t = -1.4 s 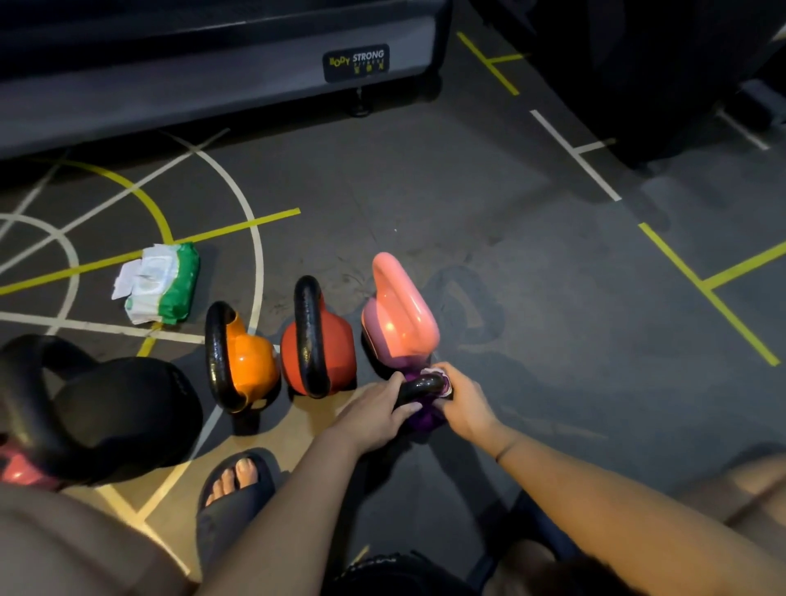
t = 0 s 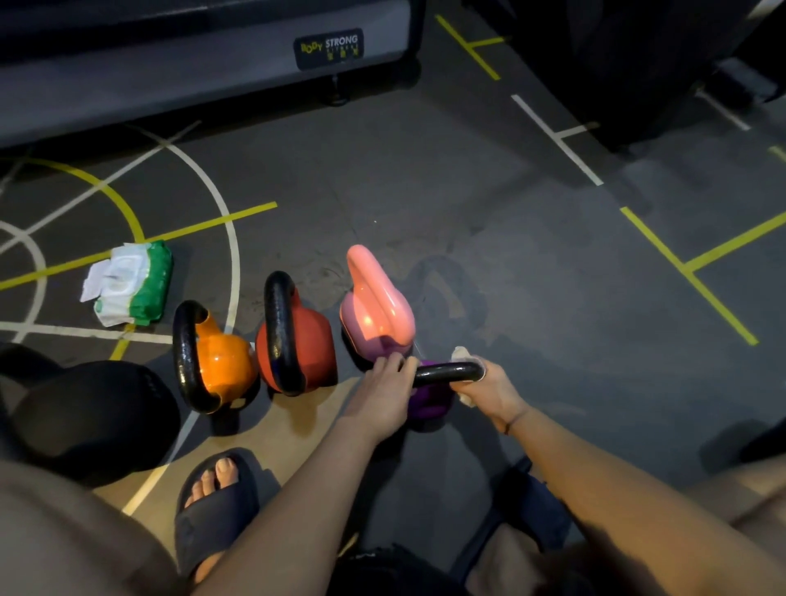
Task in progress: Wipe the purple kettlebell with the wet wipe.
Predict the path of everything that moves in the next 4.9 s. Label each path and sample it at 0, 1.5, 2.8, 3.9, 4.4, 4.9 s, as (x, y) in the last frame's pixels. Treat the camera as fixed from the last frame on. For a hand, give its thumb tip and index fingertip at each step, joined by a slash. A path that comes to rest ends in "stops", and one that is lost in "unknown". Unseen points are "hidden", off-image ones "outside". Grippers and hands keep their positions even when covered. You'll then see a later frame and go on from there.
purple kettlebell with black handle: (432, 392) (426, 391) (410, 399) (450, 390) (447, 389) (433, 387)
white wet wipe: (463, 366) (458, 367) (432, 373) (448, 376) (422, 374) (394, 390)
left hand: (415, 385)/(417, 366) (402, 391)/(396, 375) (390, 399)/(382, 353) (449, 389)/(433, 380) (424, 365)/(415, 380) (432, 399)/(380, 362)
right hand: (450, 375)/(459, 379) (450, 374)/(466, 375) (439, 400)/(434, 386) (480, 407)/(475, 350) (469, 387)/(479, 367) (466, 388)/(476, 369)

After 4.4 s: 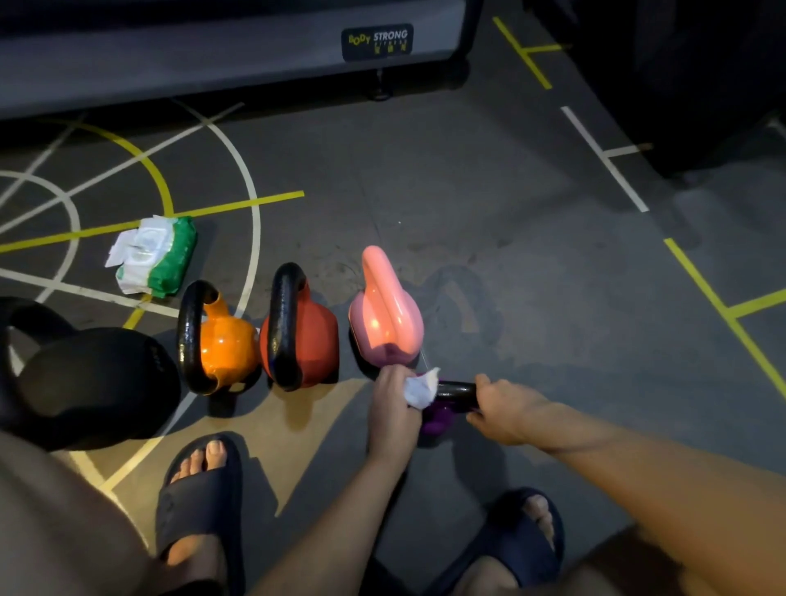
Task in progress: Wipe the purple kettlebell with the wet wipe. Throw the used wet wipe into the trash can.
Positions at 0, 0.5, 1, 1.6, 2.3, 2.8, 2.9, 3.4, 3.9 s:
purple kettlebell with black handle: (443, 409) (430, 404) (424, 405) (424, 409) (462, 431) (524, 332) (508, 304) (475, 292) (458, 304)
white wet wipe: (421, 388) (392, 399) (395, 405) (408, 394) (376, 396) (380, 341) (375, 339) (348, 320) (289, 232)
left hand: (425, 380)/(413, 394) (429, 415)/(382, 368) (397, 411)/(401, 384) (409, 402)/(409, 383) (383, 402)/(380, 409) (392, 347)/(386, 338) (391, 337)/(371, 332) (347, 328)/(347, 321) (266, 255)/(280, 236)
right hand: (468, 410)/(483, 390) (465, 410)/(479, 392) (448, 402)/(457, 386) (441, 406)/(448, 391) (453, 417)/(464, 401) (515, 321)/(529, 329) (501, 297)/(512, 306) (472, 291)/(484, 293) (359, 201)/(379, 179)

